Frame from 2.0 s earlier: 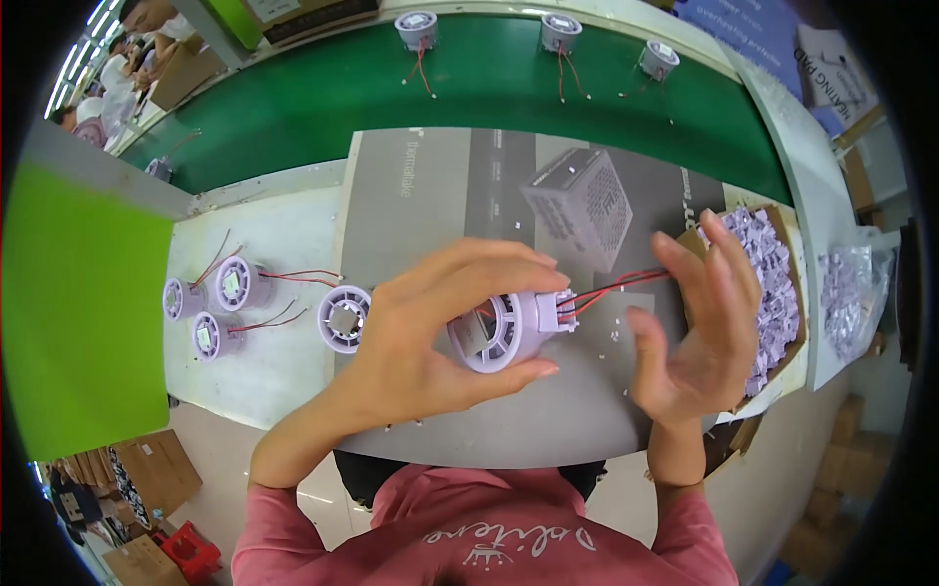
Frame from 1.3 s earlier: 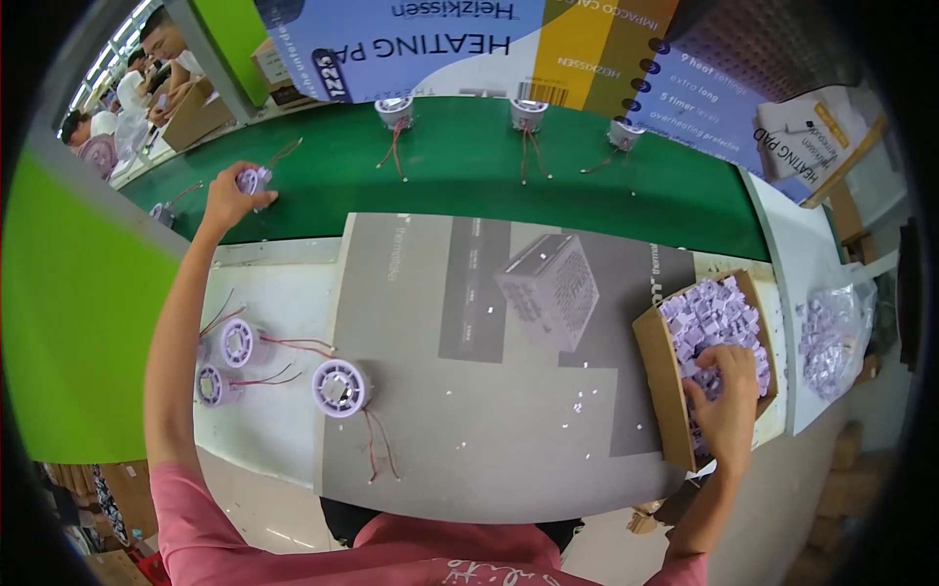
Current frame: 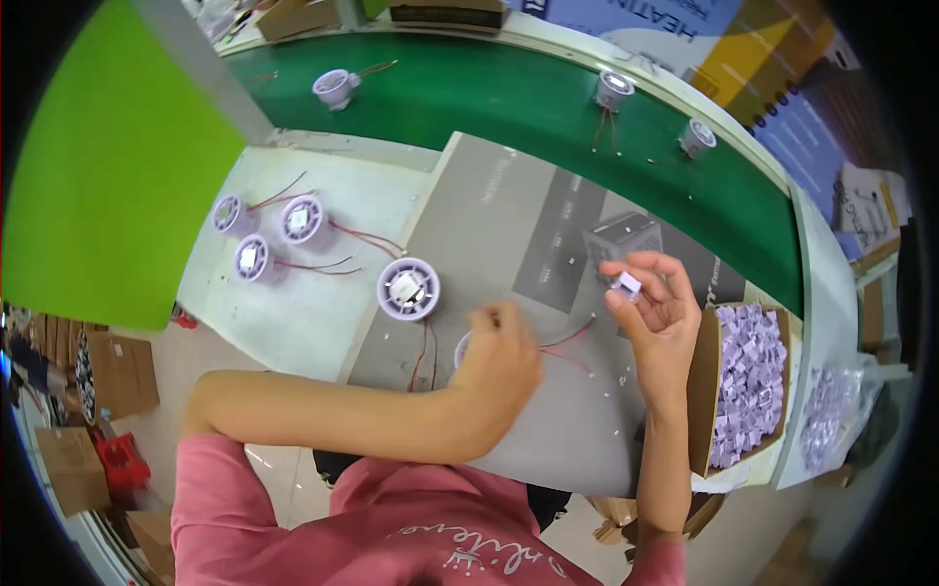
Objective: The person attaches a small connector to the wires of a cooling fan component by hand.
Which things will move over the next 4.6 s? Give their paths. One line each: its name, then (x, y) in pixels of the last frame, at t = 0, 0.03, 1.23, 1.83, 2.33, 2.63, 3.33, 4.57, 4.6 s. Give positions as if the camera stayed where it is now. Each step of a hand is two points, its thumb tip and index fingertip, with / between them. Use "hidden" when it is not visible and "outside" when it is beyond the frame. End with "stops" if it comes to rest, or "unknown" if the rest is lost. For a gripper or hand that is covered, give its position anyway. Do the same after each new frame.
lilac round fan with wires: (472, 353) (472, 353) (472, 353) (472, 353) (472, 353) (472, 353) (472, 353) (531, 352) (536, 349)
small lilac plastic connector: (627, 284) (625, 285) (619, 289) (611, 301) (617, 304) (617, 311) (612, 308) (574, 335) (574, 336)
left hand: (484, 364)/(496, 338) (494, 365)/(506, 339) (588, 301)/(588, 302) (589, 307)/(583, 308) (593, 309)/(588, 304) (587, 318)/(586, 309) (585, 331)/(587, 298) (510, 389)/(569, 324) (515, 387)/(574, 321)
right hand: (608, 298)/(625, 266) (609, 297)/(625, 265) (622, 297)/(613, 264) (608, 316)/(617, 275) (609, 319)/(620, 280) (613, 322)/(618, 288) (609, 323)/(618, 293) (581, 352)/(584, 329) (582, 352)/(585, 329)

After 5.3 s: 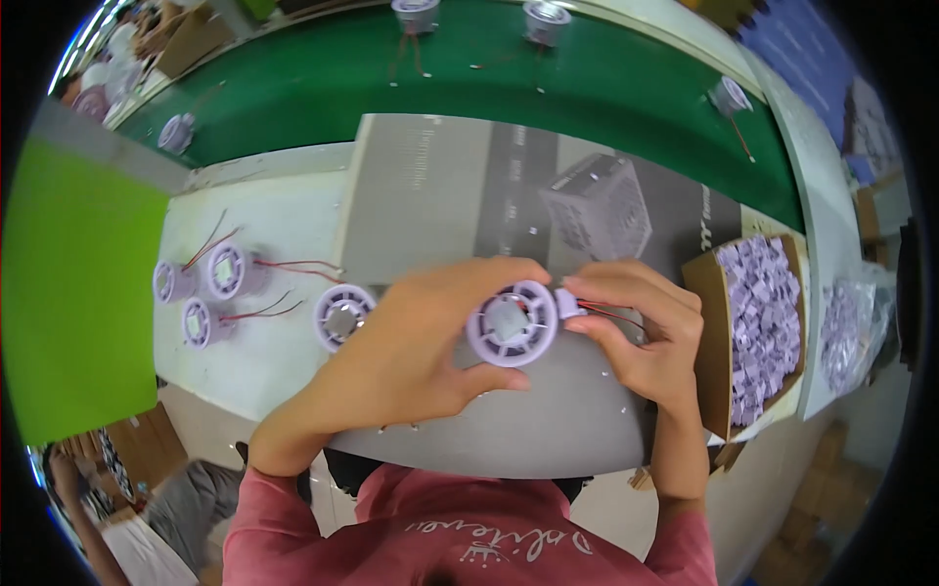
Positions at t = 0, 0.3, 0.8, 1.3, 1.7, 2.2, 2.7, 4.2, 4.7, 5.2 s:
lilac round fan with wires: (512, 322) (509, 344) (497, 346) (518, 344) (536, 354) (559, 370) (249, 123) (184, 140) stops
small lilac plastic connector: (566, 303) (619, 298) (607, 311) (598, 321) (599, 336) (607, 353) (287, 103) hidden hidden hidden
small lilac plastic connector: hidden hidden hidden hidden hidden hidden hidden (654, 287) (609, 267) (592, 261)
left hand: (514, 385)/(544, 275) (544, 385)/(582, 282) (527, 384)/(576, 286) (528, 398)/(577, 289) (532, 391)/(584, 310) (532, 373)/(592, 333) (259, 165)/(269, 91) (437, 343)/(449, 304) (533, 327)/(540, 318) (542, 308)/(551, 307)
right hand: (568, 330)/(571, 289) (613, 316)/(627, 284) (592, 332)/(614, 302) (587, 344)/(600, 317) (584, 348)/(625, 290) (602, 364)/(629, 316) (714, 338)/(748, 296) (655, 317)/(668, 262) (594, 296)/(604, 223) (587, 286)/(587, 237)

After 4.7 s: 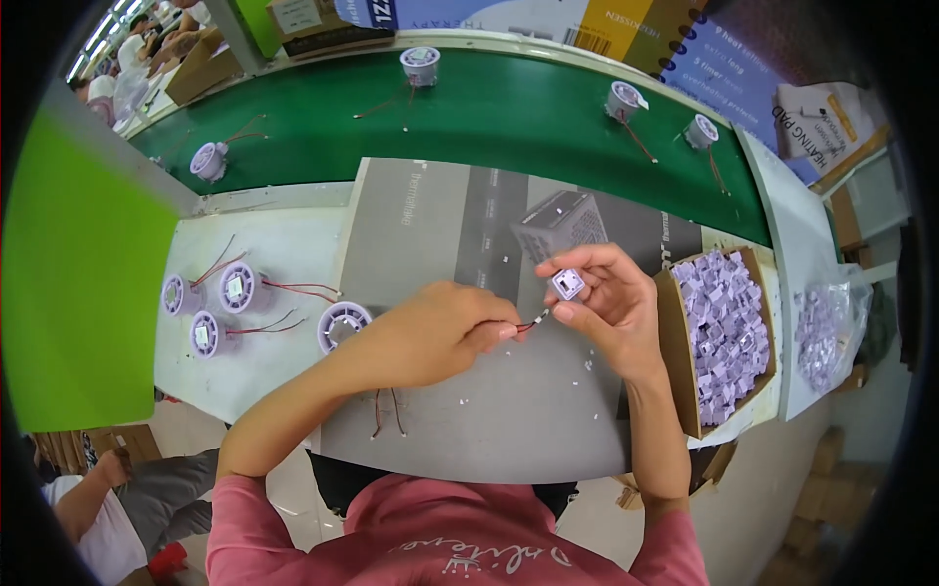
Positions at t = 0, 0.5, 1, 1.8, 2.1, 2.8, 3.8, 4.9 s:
lilac round fan with wires: (367, 67) (367, 67) (367, 67) (367, 67) (367, 67) (367, 67) hidden (450, 364)
small lilac plastic connector: (566, 283) (554, 280) (553, 294) (549, 303) (543, 303) (545, 313) (526, 316) (501, 339)
left hand: (505, 338)/(512, 332) (511, 319)/(520, 319) (512, 320)/(509, 321) (504, 326)/(508, 315) (505, 318)/(506, 317) (507, 333)/(514, 333) (508, 320)/(493, 275) (447, 401)/(468, 318)
right hand: (555, 308)/(560, 246) (550, 301)/(548, 260) (581, 278)/(536, 272) (563, 284)/(531, 284) (556, 307)/(533, 281) (535, 335)/(541, 289) (530, 327)/(521, 292) (501, 357)/(504, 322)

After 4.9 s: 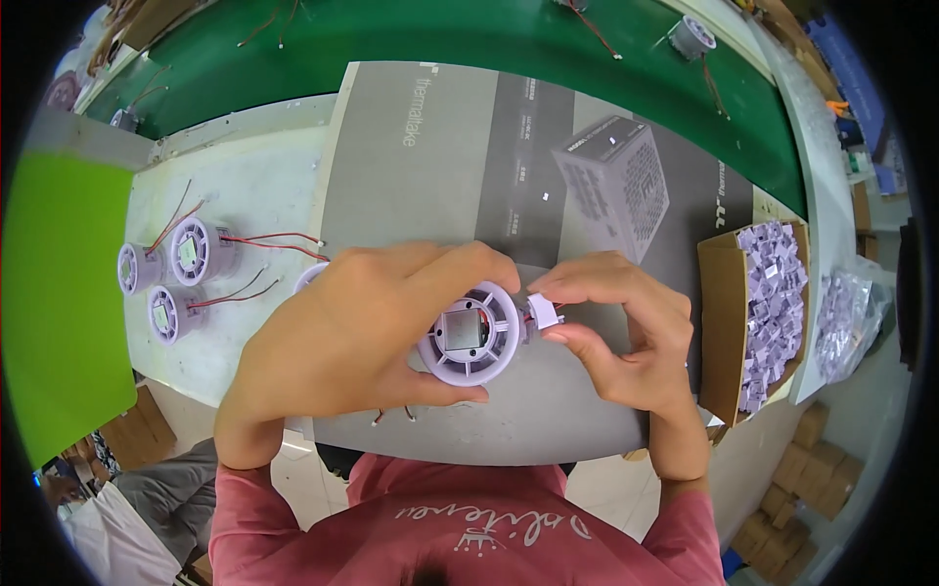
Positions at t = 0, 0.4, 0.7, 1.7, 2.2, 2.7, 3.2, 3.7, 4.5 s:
lilac round fan with wires: (469, 333) (479, 328) (490, 326) (522, 314) (517, 374) (512, 360) (419, 252) (388, 210) (348, 85)
small lilac plastic connector: (543, 311) (563, 314) (571, 316) (585, 305) (572, 290) (552, 269) (521, 236) (493, 143) (437, 100)
left hand: (470, 391)/(503, 285) (485, 392)/(511, 271) (496, 389)/(524, 267) (525, 358)/(557, 265) (536, 405)/(537, 332) (543, 395)/(533, 321) (461, 360)/(469, 187) (409, 270)/(318, 60) (396, 191)/(238, 15)
right hand: (540, 333)/(550, 290) (550, 347)/(569, 303) (556, 344)/(578, 307) (573, 346)/(597, 271) (498, 308)/(500, 302) (482, 289)/(499, 292) (529, 297)/(530, 194) (538, 200)/(554, 170) (482, 116)/(489, 133)

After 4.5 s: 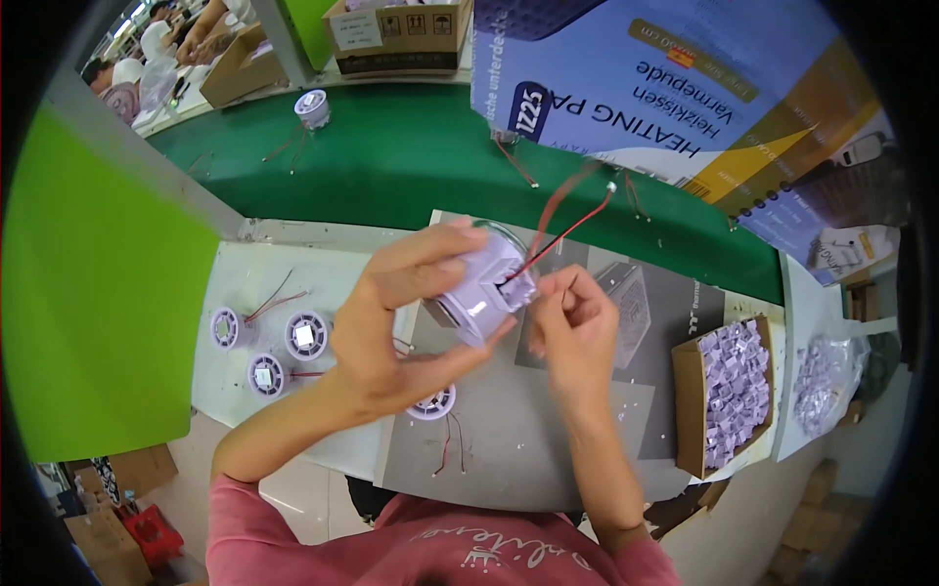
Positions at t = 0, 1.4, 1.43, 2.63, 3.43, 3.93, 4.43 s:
lilac round fan with wires: (478, 283) (261, 73) (269, 74) (300, 198) (268, 155) (264, 169) (264, 169)
lilac round fan with wires: (311, 108) (311, 108) (311, 108) (313, 275) (352, 280) stops
small lilac plastic connector: hidden hidden hidden (525, 304) (619, 357) (618, 379) (593, 324)
left hand: (492, 335)/(455, 262) (275, 77)/(248, 62) (286, 83)/(256, 68) (330, 306)/(303, 255) (285, 170)/(278, 124) (406, 135)/(419, 114) (455, 349)/(463, 314)
right hand: (533, 288)/(536, 299) (729, 378)/(736, 368) (732, 377)/(738, 365) (534, 301)/(508, 297) (597, 365)/(585, 347) (601, 383)/(594, 363) (583, 337)/(589, 305)

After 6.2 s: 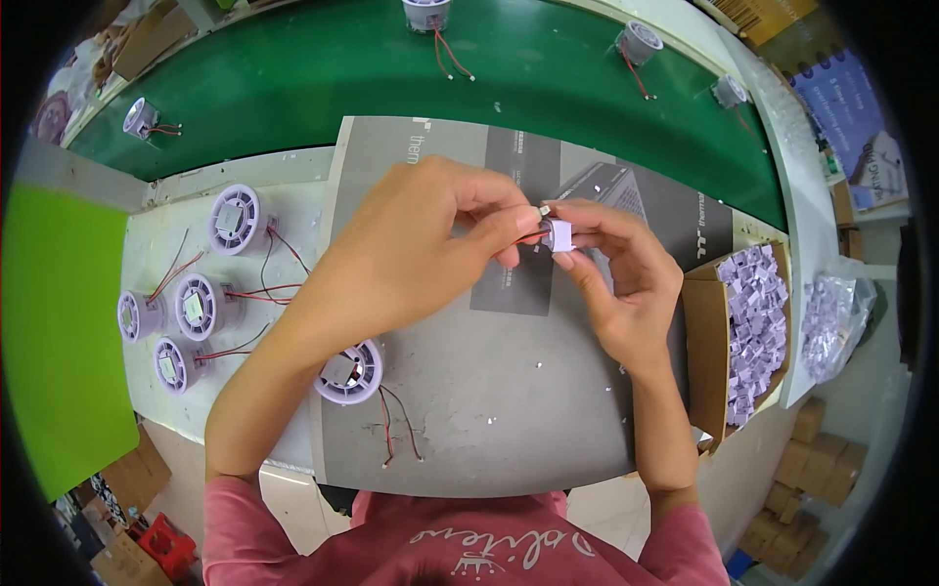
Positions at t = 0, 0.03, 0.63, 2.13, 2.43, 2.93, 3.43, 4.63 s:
lilac round fan with wires: outside outside outside outside outside outside outside (449, 287)
small lilac plastic connector: (558, 236) (557, 236) (543, 252) (523, 264) (520, 269) (532, 271) (509, 297) (513, 284)
left hand: (527, 229)/(514, 244) (523, 230)/(509, 245) (523, 259)/(503, 256) (488, 274)/(479, 277) (490, 279)/(478, 285) (471, 304)/(467, 283) (456, 306)/(455, 298) (450, 333)/(471, 252)
right hand: (558, 255)/(562, 210) (555, 255)/(561, 210) (548, 267)/(547, 225) (530, 281)/(520, 239) (526, 288)/(516, 247) (541, 289)/(530, 250) (521, 316)/(509, 282) (518, 302)/(527, 278)

